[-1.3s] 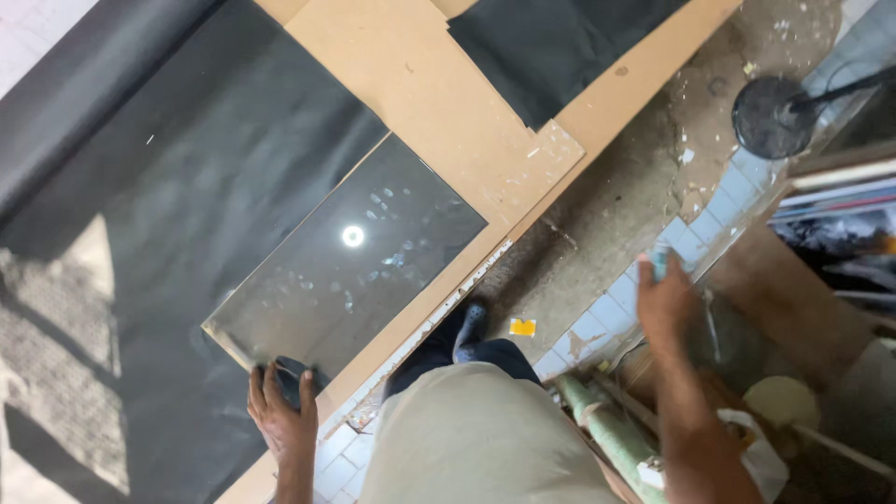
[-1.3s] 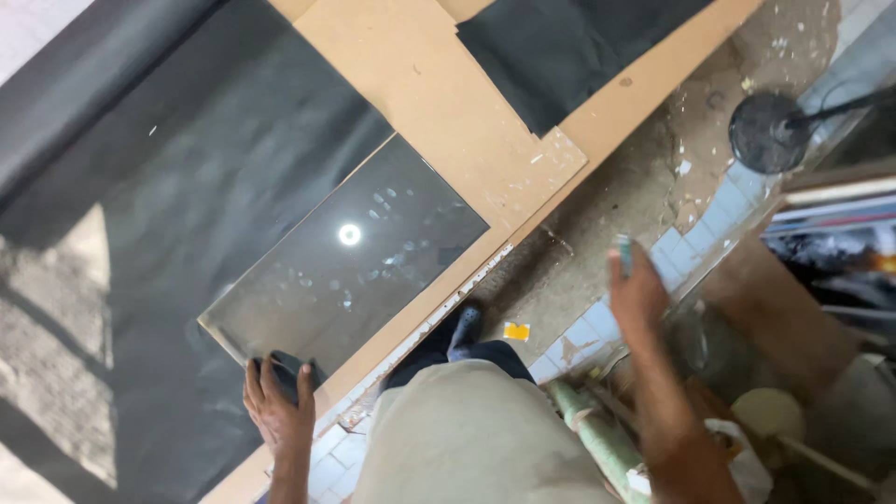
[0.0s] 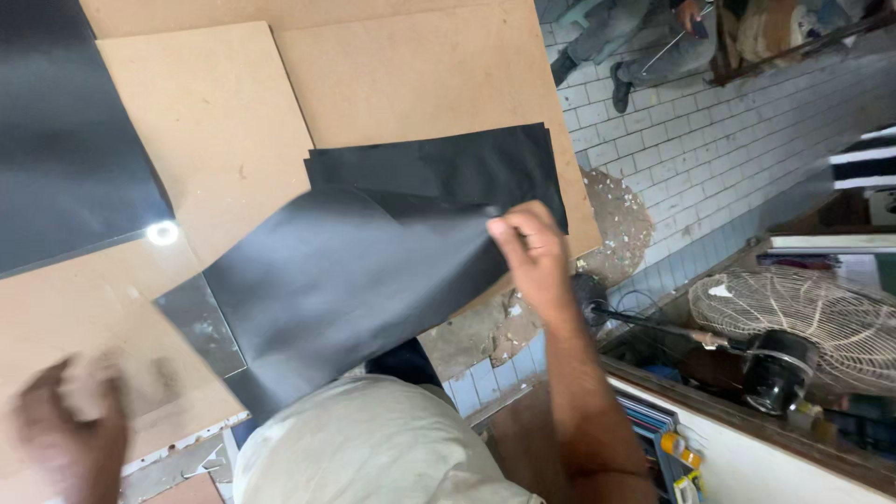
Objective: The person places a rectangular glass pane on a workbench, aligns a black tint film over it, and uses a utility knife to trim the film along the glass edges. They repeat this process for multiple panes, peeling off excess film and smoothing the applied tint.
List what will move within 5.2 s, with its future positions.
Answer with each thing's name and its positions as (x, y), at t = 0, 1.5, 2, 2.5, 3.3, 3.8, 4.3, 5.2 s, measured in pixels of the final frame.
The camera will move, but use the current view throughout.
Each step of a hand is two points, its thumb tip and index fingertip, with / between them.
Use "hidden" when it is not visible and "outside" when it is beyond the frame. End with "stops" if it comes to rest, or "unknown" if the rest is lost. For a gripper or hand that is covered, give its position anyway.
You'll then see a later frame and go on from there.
rectangular glass pane: hidden hidden hidden hidden (41, 343) (41, 343) (153, 308) (168, 228)
black film rectangle: (336, 291) (420, 217) (463, 208) (472, 190) (462, 193) (486, 206) stops
stack of black film rectangles: (448, 171) (290, 171) hidden hidden hidden hidden hidden hidden
large black film sheet with roll: (63, 154) (63, 154) (63, 154) (63, 154) (63, 154) (63, 154) (63, 154) outside
right hand: (493, 226)/(497, 233) (548, 175)/(552, 172) (594, 234)/(598, 222) (588, 241)/(597, 228) (586, 181)/(611, 155) (421, 271)/(427, 254) (200, 351)/(225, 318) (260, 384)/(272, 359)

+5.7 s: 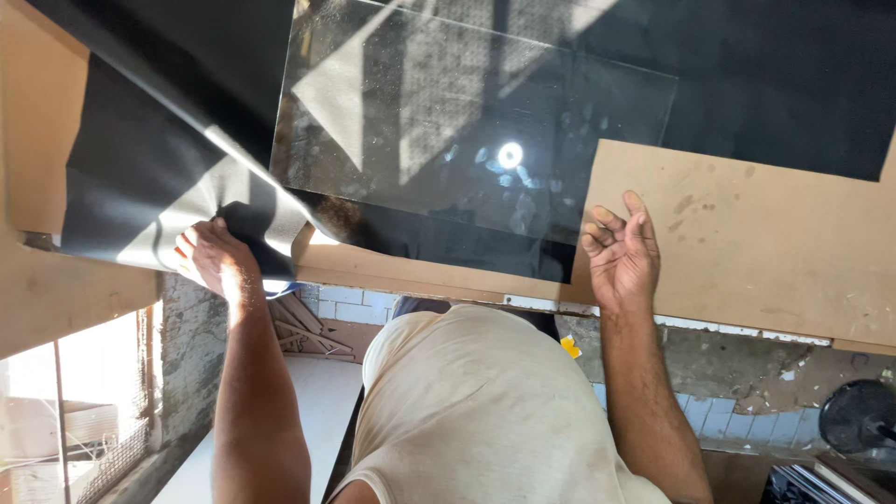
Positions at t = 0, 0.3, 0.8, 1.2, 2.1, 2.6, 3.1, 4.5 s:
rectangular glass pane: (469, 126) (433, 148) (424, 174) (386, 174) (378, 195) (395, 197) (393, 196) (398, 202)
large black film sheet with roll: (392, 98) (351, 119) (421, 103) stops
left hand: (215, 207)/(213, 222) (158, 264)/(151, 282) (287, 229)/(254, 214) (306, 240)/(270, 201) (296, 253)/(275, 223) (300, 251)/(276, 218) (301, 252)/(277, 222) (302, 254)/(277, 226)
right hand: (644, 217)/(631, 192) (579, 217)/(569, 198) (581, 241)/(591, 234) (554, 275)/(564, 261) (563, 290)/(571, 285) (568, 288)/(574, 279) (571, 286)/(576, 280) (567, 282)/(574, 271)

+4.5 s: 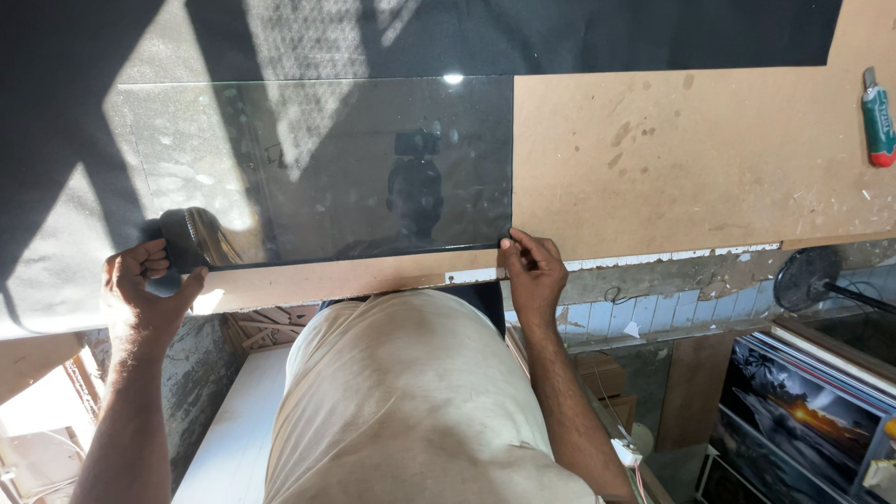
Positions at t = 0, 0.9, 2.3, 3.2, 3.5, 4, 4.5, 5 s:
rectangular glass pane: (325, 171) (352, 169) (318, 180) (327, 177) (325, 177) (324, 182) (321, 179) (314, 175)
left hand: (204, 273)/(161, 249) (132, 286)/(106, 249) (168, 283)/(146, 257) (170, 282)/(146, 259) (168, 283)/(147, 261) (169, 279)/(147, 258) stops

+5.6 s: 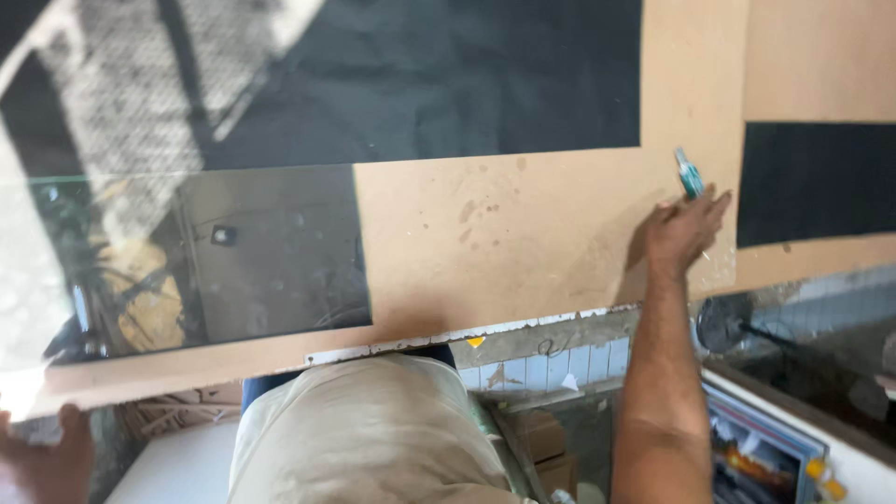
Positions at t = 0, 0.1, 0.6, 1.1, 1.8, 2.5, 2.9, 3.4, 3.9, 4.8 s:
teal and red utility knife: (690, 179) (689, 176) (585, 155) (105, 176) (379, 248) outside (14, 169) (68, 172) (305, 172) (394, 175)
left hand: (80, 397)/(6, 393) (93, 397)/(16, 392) (116, 265)/outside (122, 279)/(13, 232) (136, 285)/(30, 234) (84, 278)/outside (74, 275)/outside (84, 271)/outside (144, 270)/outside (151, 271)/(10, 224)
right hand: (667, 193)/(726, 170) (660, 189)/(710, 158) (573, 134)/(571, 125) (69, 183)/(64, 164) (352, 244)/(357, 228) outside outside (43, 181)/(7, 172) (289, 172)/(249, 161) (383, 179)/(358, 155)

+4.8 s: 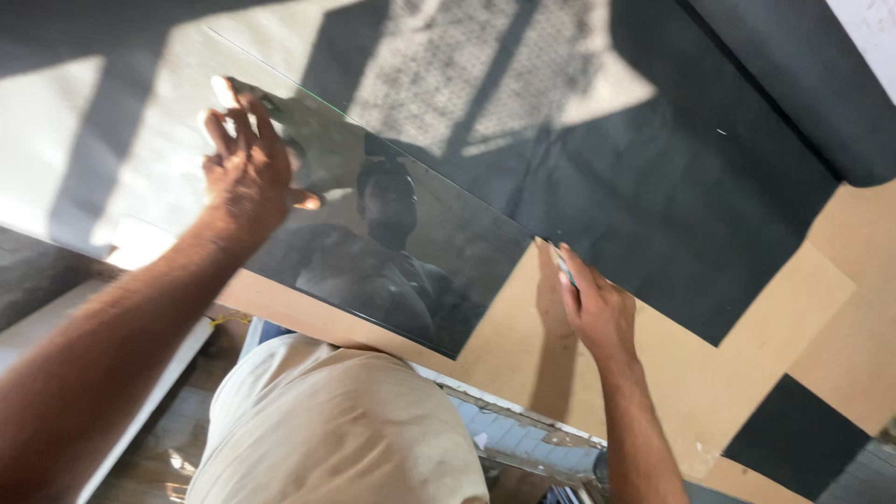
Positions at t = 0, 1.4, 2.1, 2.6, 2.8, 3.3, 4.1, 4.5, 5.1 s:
teal and red utility knife: (566, 270) (163, 281) hidden hidden hidden hidden (171, 365) (351, 372) (408, 354)
left hand: (321, 208)/(246, 98) (240, 166)/(308, 130) (212, 169)/(304, 136) (204, 172)/(298, 138) (205, 173)/(297, 141) (211, 183)/(307, 150) (205, 184)/(303, 170) (325, 272)/(396, 299) (333, 257)/(400, 303)
right hand: (566, 276)/(565, 249) (148, 286)/(177, 259) (156, 76)/(201, 58) (165, 81)/(205, 63) (147, 74)/(181, 61) (82, 230)/(125, 210) (184, 352)/(227, 343) (361, 373)/(387, 380) (411, 351)/(437, 364)

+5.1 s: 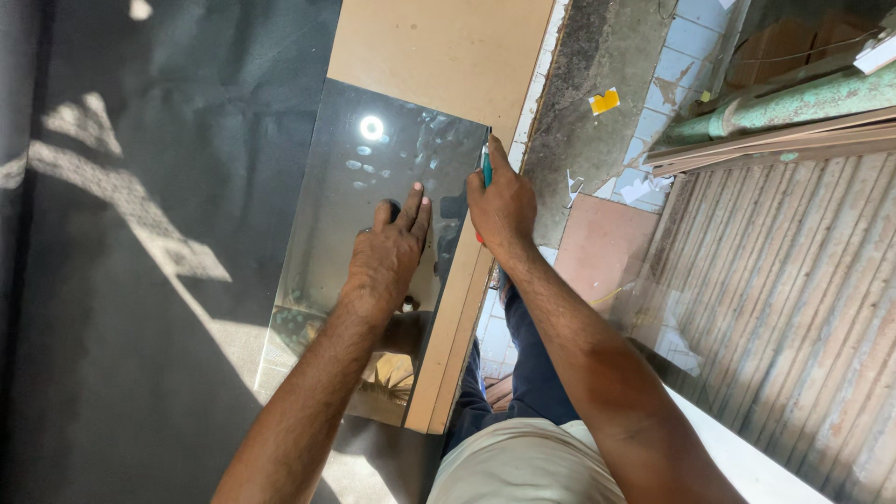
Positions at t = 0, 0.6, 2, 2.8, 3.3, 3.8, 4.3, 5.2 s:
teal and red utility knife: (486, 175) (463, 247) (423, 444) (766, 170) (549, 91) (485, 82) outside outside
rectangular glass pane: (371, 252) (371, 252) (371, 252) (371, 252) (371, 252) (371, 252) (371, 252) (332, 187)
thin black film strip: hidden (479, 167) (479, 167) (667, 175) hidden hidden hidden hidden
left hand: (384, 273)/(420, 200) (391, 257)/(423, 198) unknown
right hand: (478, 173)/(495, 137) (455, 243)/(472, 203) (420, 443)/(428, 403) (714, 168)/(750, 157) (555, 103)/(541, 87) (501, 64)/(483, 68) outside (387, 88)/(418, 90)

